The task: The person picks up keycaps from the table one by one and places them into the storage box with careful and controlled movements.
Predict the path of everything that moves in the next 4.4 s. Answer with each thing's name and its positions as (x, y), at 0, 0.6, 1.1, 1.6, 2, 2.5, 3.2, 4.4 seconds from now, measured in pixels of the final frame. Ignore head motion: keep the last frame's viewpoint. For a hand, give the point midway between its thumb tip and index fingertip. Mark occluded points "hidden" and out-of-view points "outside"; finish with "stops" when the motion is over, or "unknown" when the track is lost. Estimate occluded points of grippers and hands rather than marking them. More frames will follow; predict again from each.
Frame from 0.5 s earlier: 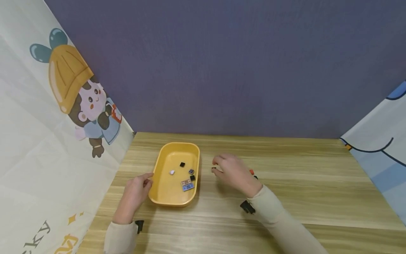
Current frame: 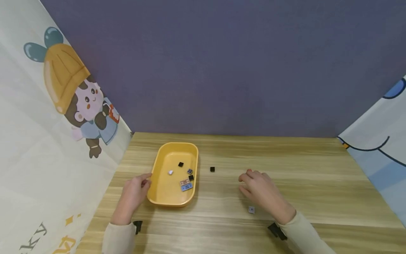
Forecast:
white keycap: (251, 210) (252, 209) (251, 209) (251, 209) (249, 206) (234, 183) (201, 155) (193, 163)
right hand: (242, 187) (255, 210) (255, 213) (256, 213) (253, 210) (238, 186) (204, 157) (198, 156)

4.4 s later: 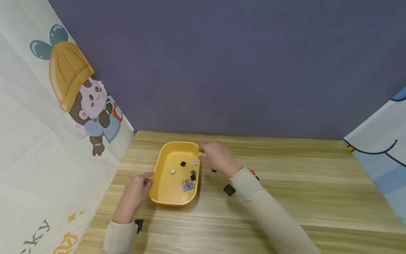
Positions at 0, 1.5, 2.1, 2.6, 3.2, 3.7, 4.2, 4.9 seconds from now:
black keycap: (214, 170) (214, 169) (214, 169) (214, 165) (190, 158) (186, 161) (163, 184) (163, 184)
right hand: (200, 156) (219, 170) (219, 171) (217, 168) (193, 160) (188, 161) (198, 163) (243, 172)

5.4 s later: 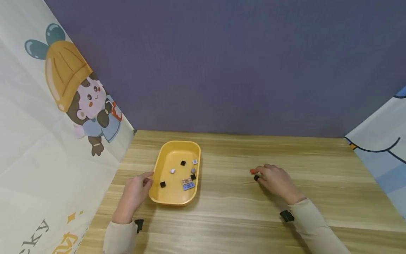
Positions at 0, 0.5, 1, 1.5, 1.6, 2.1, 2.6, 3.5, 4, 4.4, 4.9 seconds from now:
black keycap: (257, 178) (257, 177) (257, 177) (257, 177) (256, 176) (238, 165) (205, 158) (185, 171) stops
right hand: (258, 177) (258, 178) (259, 179) (259, 178) (257, 177) (238, 167) (206, 159) (189, 163) (205, 164) (236, 164) (256, 171)

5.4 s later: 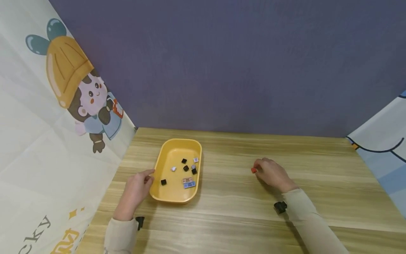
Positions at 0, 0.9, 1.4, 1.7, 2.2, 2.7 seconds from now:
red keycap: (254, 170) (245, 165) (216, 155) (199, 156) (191, 159) (167, 183)
right hand: (258, 172) (248, 168) (218, 157) (202, 158) (194, 161) (193, 160)

